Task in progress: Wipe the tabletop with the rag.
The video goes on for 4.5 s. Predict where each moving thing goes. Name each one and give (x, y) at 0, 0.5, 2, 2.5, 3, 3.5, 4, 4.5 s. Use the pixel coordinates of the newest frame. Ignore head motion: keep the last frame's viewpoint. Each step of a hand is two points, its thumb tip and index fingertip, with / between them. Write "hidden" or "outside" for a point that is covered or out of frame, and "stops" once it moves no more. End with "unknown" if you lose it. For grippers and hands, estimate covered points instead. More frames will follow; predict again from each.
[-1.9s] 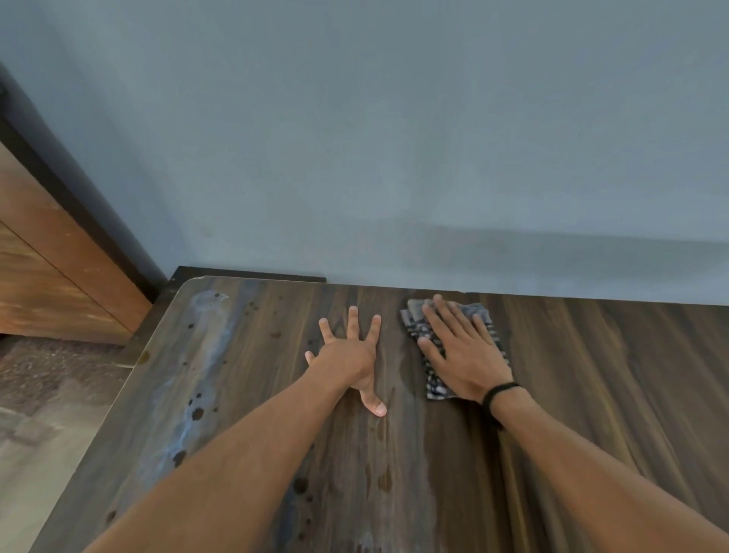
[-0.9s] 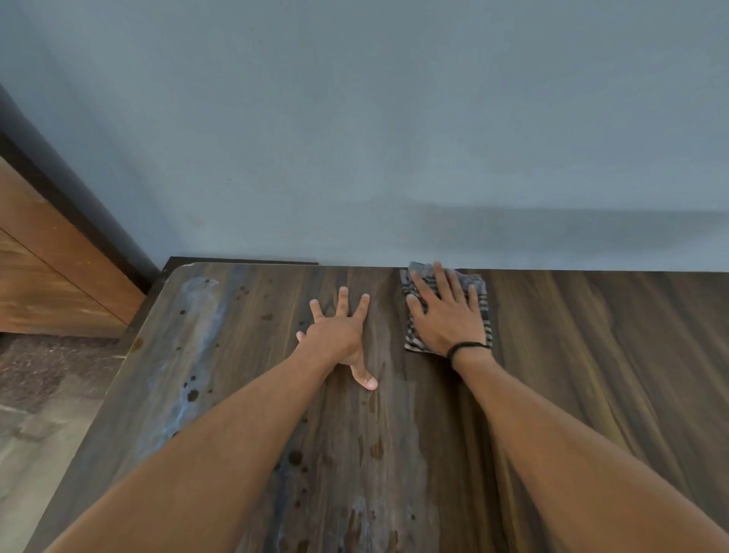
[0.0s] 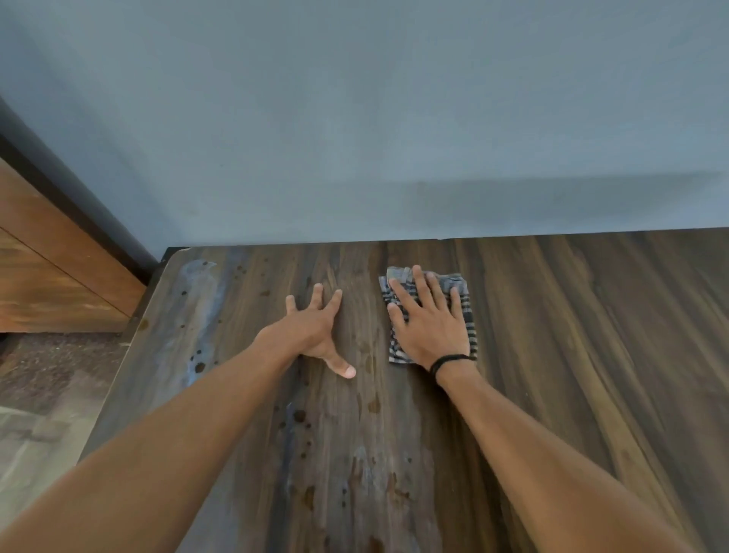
black and grey checkered rag: (429, 317) (429, 401) outside outside outside outside outside outside
left hand: (350, 378)/(335, 290) (323, 429)/(316, 324) (348, 522)/(323, 386) (348, 540)/(324, 410) outside/(288, 535) outside/(289, 539) outside/(289, 542) outside/(269, 488)
right hand: (393, 304)/(398, 275) (395, 396)/(389, 356) outside/(402, 509) (405, 547)/(419, 485) outside outside outside outside/(377, 549)

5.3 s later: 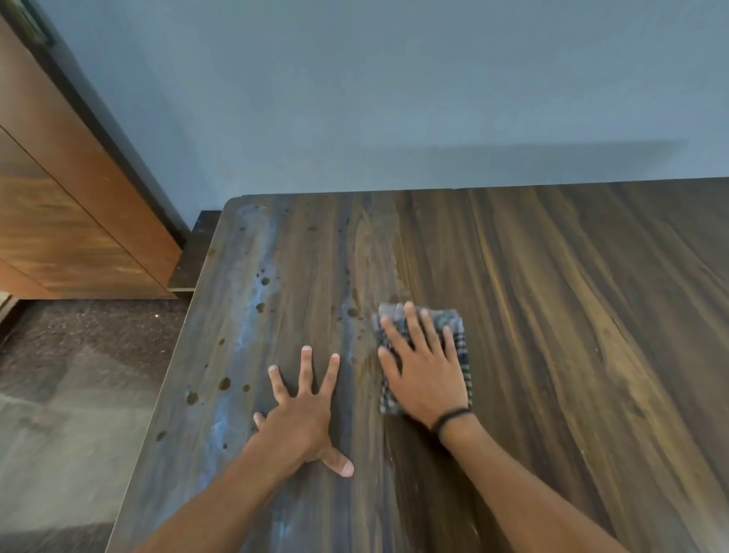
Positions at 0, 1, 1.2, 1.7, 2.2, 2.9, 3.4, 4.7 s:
black and grey checkered rag: (424, 358) (424, 308) (418, 309) (422, 267) (399, 256) (395, 224) (395, 213) (375, 224)
left hand: (350, 476)/(337, 355) (337, 410)/(334, 342) (335, 334)/(321, 246) (339, 316)/(334, 242) stops
right hand: (384, 349)/(390, 314) (392, 297)/(392, 269) (384, 299)/(386, 271) (394, 252)/(399, 229) (369, 249)/(371, 226) (369, 216)/(371, 198) (367, 205)/(374, 187) (348, 217)/(349, 199)

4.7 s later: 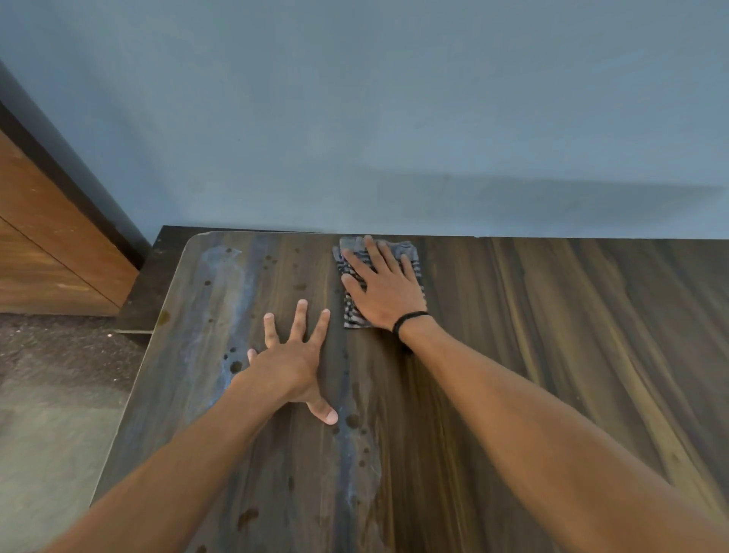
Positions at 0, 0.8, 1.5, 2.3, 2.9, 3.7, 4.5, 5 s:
black and grey checkered rag: (382, 282) (403, 311) (400, 451) (424, 530) outside outside outside outside
left hand: (331, 424)/(326, 310) (306, 379)/(291, 278) (299, 472)/(298, 345) (301, 472)/(295, 344) (306, 514)/(305, 369) stops
right hand: (348, 274)/(350, 246) (370, 302)/(381, 272) (367, 444)/(369, 396) (378, 513)/(392, 456) outside/(372, 523) outside outside outside

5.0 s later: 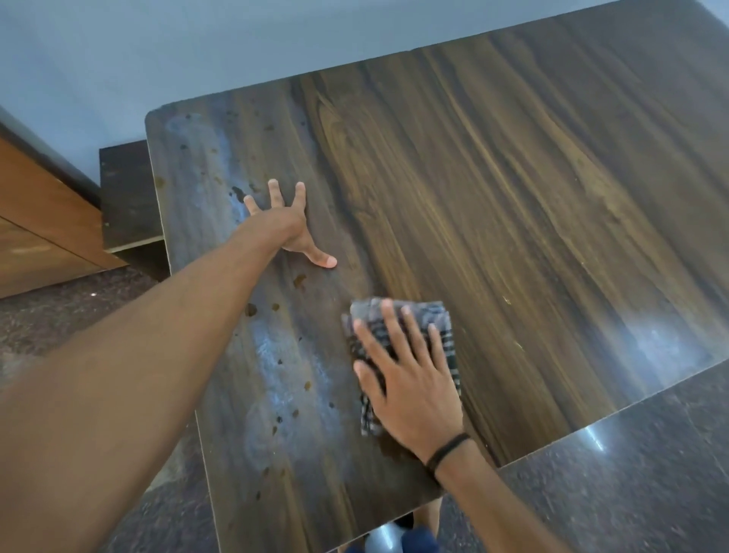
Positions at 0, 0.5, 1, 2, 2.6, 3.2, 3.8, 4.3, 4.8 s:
black and grey checkered rag: (403, 364) (427, 399) (405, 356) (344, 225) (343, 194) (337, 166) (335, 138) (297, 119) (283, 112)
left hand: (338, 267)/(297, 184) (339, 265)/(298, 182) (324, 257)/(293, 173) (275, 225)/(262, 141) (277, 225)/(261, 138) (270, 210)/(243, 132) (248, 191)/(224, 114) (249, 196)/(226, 114) (249, 198)/(225, 116)
right hand: (363, 361)/(366, 318) (391, 402)/(392, 355) (369, 352)/(372, 310) (307, 215)/(316, 185) (309, 182)/(318, 156) (308, 153)/(314, 128) (306, 124)/(313, 103) (270, 108)/(270, 87) (247, 101)/(250, 78)

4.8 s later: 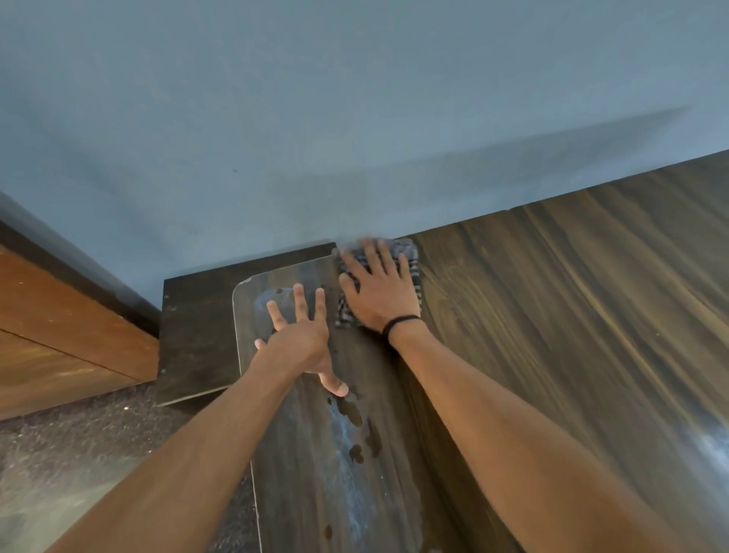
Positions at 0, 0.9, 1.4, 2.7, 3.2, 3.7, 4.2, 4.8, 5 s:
black and grey checkered rag: (379, 283) (365, 288) (353, 290) (385, 371) (416, 416) (443, 496) outside outside outside
left hand: (345, 395)/(318, 290) (306, 404)/(286, 299) (305, 400)/(286, 297) (308, 401)/(288, 299) (315, 481)/(299, 357) (322, 503)/(301, 370) (325, 508)/(304, 369) (339, 545)/(307, 390) (336, 543)/(305, 387)
right hand: (344, 275)/(345, 246) (332, 280)/(338, 251) (321, 283)/(321, 255) (349, 369)/(347, 330) (381, 408)/(380, 364) (411, 494)/(397, 440) outside/(383, 511) outside outside

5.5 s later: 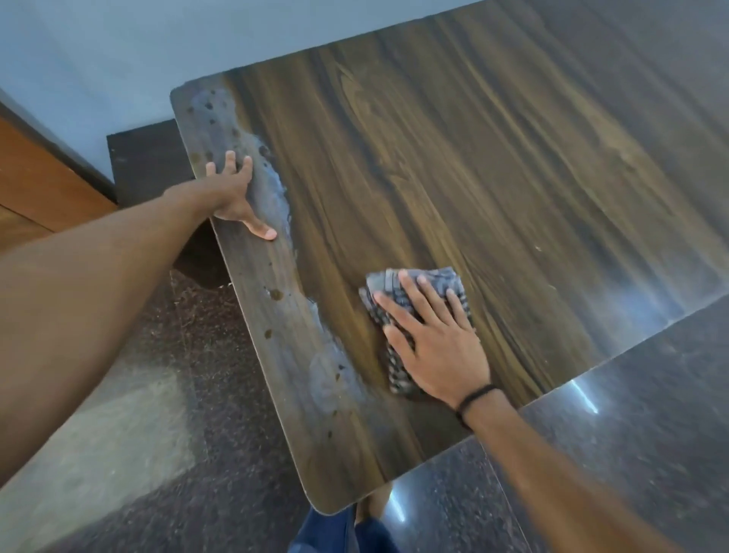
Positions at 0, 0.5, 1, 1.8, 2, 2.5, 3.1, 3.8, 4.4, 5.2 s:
black and grey checkered rag: (419, 327) (418, 388) (404, 356) (376, 384) (363, 325) (343, 286) (315, 234) (288, 157) (267, 140) (253, 122)
left hand: (278, 241)/(246, 161) (299, 272)/(261, 189) (297, 269)/(261, 185) (274, 247)/(241, 171) (250, 240)/(222, 161) (252, 242)/(223, 156) (227, 216)/(211, 134) (232, 217)/(211, 133) (218, 183)/(188, 110) (218, 187)/(188, 111)
right hand: (396, 321)/(390, 284) (396, 404)/(380, 364) (366, 351)/(372, 311) (352, 394)/(339, 354) (326, 329)/(329, 288) (314, 288)/(309, 253) (286, 234)/(284, 202) (255, 155)/(262, 127) (236, 138)/(237, 110) (225, 120)/(224, 94)

